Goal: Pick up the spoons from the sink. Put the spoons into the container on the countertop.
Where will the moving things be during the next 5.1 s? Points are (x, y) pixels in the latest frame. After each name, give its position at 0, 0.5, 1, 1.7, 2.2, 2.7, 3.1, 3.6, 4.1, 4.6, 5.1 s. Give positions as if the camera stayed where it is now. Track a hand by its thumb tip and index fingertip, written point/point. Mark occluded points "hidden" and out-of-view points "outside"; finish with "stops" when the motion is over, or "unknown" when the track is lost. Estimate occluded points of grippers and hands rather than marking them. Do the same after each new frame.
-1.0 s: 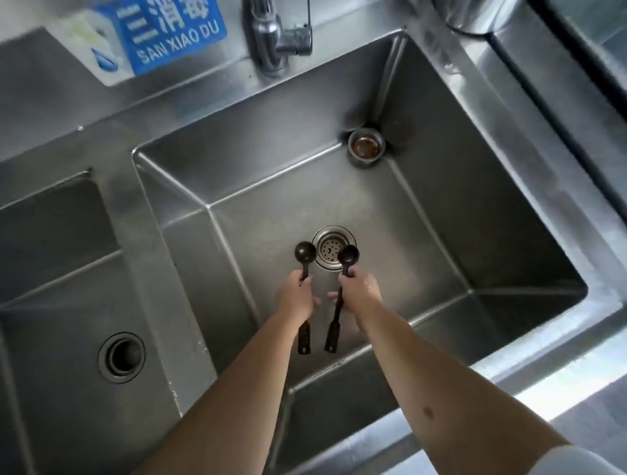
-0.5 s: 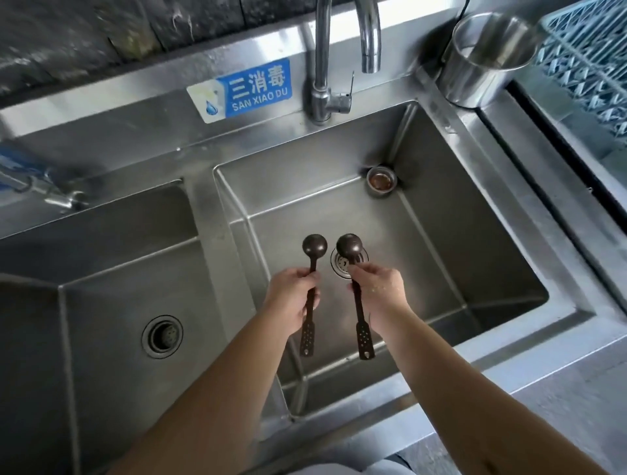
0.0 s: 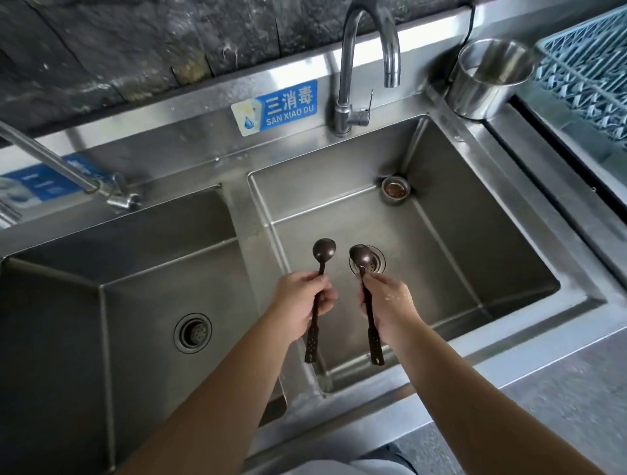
dark brown long-handled spoon: (316, 300) (284, 422) outside hidden hidden hidden hidden hidden hidden hidden hidden
dark brown long-handled spoon: (369, 305) (348, 467) outside hidden hidden hidden hidden hidden hidden hidden hidden
left hand: (327, 279)/(331, 281) (295, 402)/(304, 402) outside unknown
right hand: (362, 278)/(356, 282) (343, 425)/(328, 413) outside unknown

